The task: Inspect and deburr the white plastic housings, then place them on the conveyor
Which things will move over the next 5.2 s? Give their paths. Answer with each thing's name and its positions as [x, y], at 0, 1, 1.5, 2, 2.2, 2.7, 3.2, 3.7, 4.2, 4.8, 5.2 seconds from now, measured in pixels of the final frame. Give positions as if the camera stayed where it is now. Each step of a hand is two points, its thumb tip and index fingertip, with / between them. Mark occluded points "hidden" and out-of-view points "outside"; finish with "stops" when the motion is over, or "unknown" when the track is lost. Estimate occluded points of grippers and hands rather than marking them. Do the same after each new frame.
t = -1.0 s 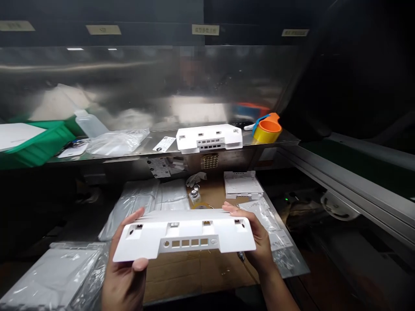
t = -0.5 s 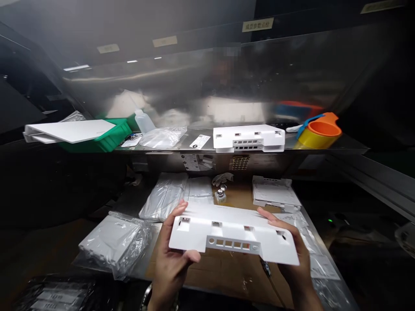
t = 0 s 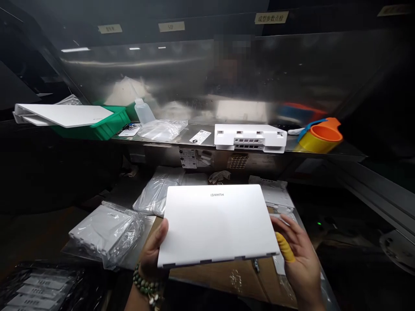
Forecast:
white plastic housing: [217, 225] [223, 234] [221, 239] [219, 243] [217, 243] [217, 240] [189, 221] [168, 228] [180, 222] [187, 223] [186, 224]
small white wiping cloth: hidden hidden hidden hidden hidden hidden hidden hidden [220, 205] [193, 232] [192, 232]
left hand: [162, 217]/[185, 213] [183, 213]/[182, 199] unknown
right hand: [275, 239]/[280, 219] [273, 260]/[270, 241] unknown

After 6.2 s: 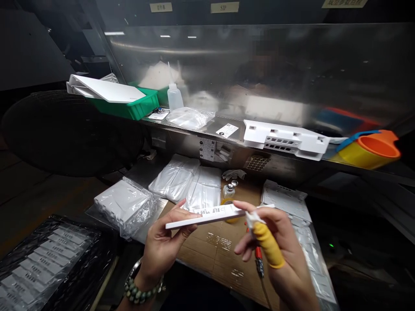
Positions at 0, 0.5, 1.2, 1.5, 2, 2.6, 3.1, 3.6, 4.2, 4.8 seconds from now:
white plastic housing: [206, 216] [212, 205] [205, 203] [206, 205] [207, 205] [189, 208] [187, 214] [192, 236] [204, 245] [200, 246]
small white wiping cloth: [252, 219] [226, 229] [192, 245] [188, 249] [200, 241] [248, 219] [254, 210] [256, 194] [216, 214] [231, 203]
left hand: [196, 224]/[197, 224] [181, 192]/[201, 190] [194, 199]/[204, 181] [195, 202]/[195, 181] [187, 204]/[195, 183] [154, 213]/[167, 183] [154, 223]/[157, 188] [157, 242]/[158, 203] [207, 250]/[208, 210] [195, 254]/[196, 210]
right hand: [258, 227]/[253, 216] [233, 241]/[230, 229] [202, 252]/[191, 247] [200, 251]/[188, 245] [212, 247]/[203, 239] [260, 226]/[251, 218] [264, 217]/[256, 212] [264, 200]/[255, 194] [226, 220]/[219, 213] [235, 209]/[230, 205]

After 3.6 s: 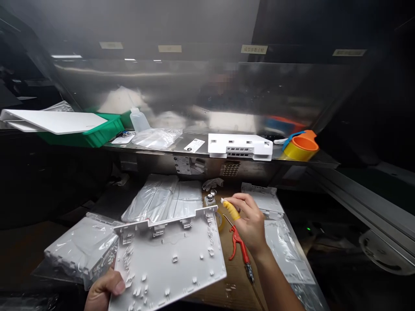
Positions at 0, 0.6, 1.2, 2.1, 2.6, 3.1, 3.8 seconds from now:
white plastic housing: [170, 261] [183, 267] [180, 269] [219, 251] [261, 254] [216, 244] [208, 234]
small white wiping cloth: [223, 201] [187, 231] [209, 213] hidden hidden hidden hidden
left hand: [126, 282]/[128, 234] [186, 272]/[184, 227] [173, 281]/[173, 230] [180, 224]/[182, 235] [188, 225]/[188, 220] [189, 217]/[188, 216] [189, 211]/[192, 204]
right hand: [230, 205]/[222, 201] [198, 235]/[189, 229] [213, 219]/[209, 216] [245, 238]/[236, 238] [306, 265]/[286, 251] [231, 248]/[232, 239] [217, 250]/[220, 234]

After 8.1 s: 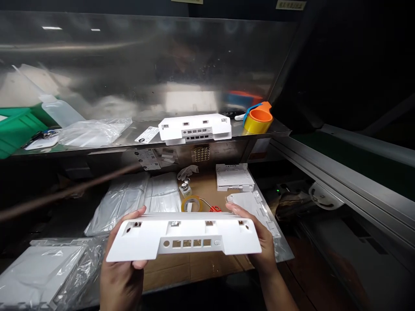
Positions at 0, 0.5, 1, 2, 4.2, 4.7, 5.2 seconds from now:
white plastic housing: [185, 236] [184, 245] [123, 258] [96, 274] [108, 249] [100, 254] [90, 259]
small white wiping cloth: hidden hidden hidden [190, 191] [165, 228] [82, 275] [78, 286]
left hand: [146, 239]/[143, 214] [122, 233]/[148, 219] [78, 278]/[88, 252] [39, 309]/[56, 276] [37, 293]/[66, 253] unknown
right hand: [235, 227]/[232, 209] [230, 233]/[224, 226] [184, 207]/[186, 202] [192, 198]/[190, 193] [161, 242]/[164, 223] [99, 273]/[85, 275] [93, 282]/[76, 286]

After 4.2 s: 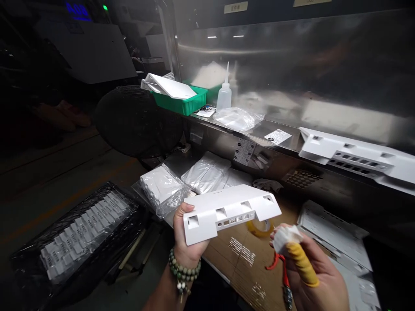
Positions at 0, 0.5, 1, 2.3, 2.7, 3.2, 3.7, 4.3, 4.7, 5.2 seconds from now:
white plastic housing: [230, 212] [227, 211] [223, 210] [234, 227] [247, 223] [263, 232] [251, 218] [244, 217] [222, 207] [215, 219]
small white wiping cloth: [285, 237] [227, 220] [225, 225] [295, 221] [325, 240] [326, 244] [328, 234] [231, 248] [301, 244] [271, 247]
right hand: [279, 246]/[281, 230] [236, 228]/[230, 222] [232, 231]/[227, 226] [295, 226]/[286, 217] [334, 237]/[317, 230] [337, 240]/[320, 243] [320, 247]/[327, 233] [234, 253]/[228, 245] [311, 258]/[298, 247] [287, 255]/[277, 247]

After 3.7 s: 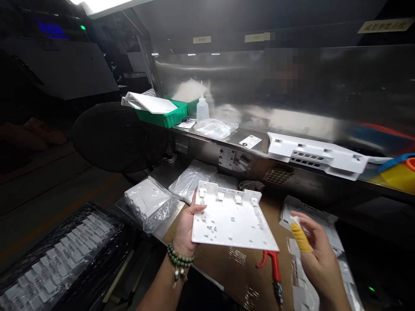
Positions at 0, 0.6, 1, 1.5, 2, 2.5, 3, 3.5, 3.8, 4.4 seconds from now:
white plastic housing: [231, 218] [224, 217] [206, 212] [201, 225] [211, 244] [222, 247] [227, 231] [222, 229] [217, 240] [216, 239]
small white wiping cloth: [293, 221] [211, 247] [273, 234] [252, 242] [265, 211] [239, 221] [246, 216] [257, 214] [245, 211] hidden
left hand: [209, 207]/[206, 188] [217, 213]/[202, 184] [184, 216]/[178, 186] [176, 223]/[171, 192] [183, 237]/[178, 202] [226, 243]/[223, 215] [228, 244]/[229, 215] [225, 239]/[223, 212] [223, 237]/[216, 207] [186, 210]/[190, 199]
right hand: [288, 234]/[293, 221] [215, 252]/[208, 244] [282, 245]/[271, 237] [265, 247]/[256, 241] [273, 220]/[264, 212] [250, 228]/[244, 220] [254, 227]/[247, 220] [259, 222]/[254, 218] [249, 218]/[245, 215] [248, 218]/[250, 218]

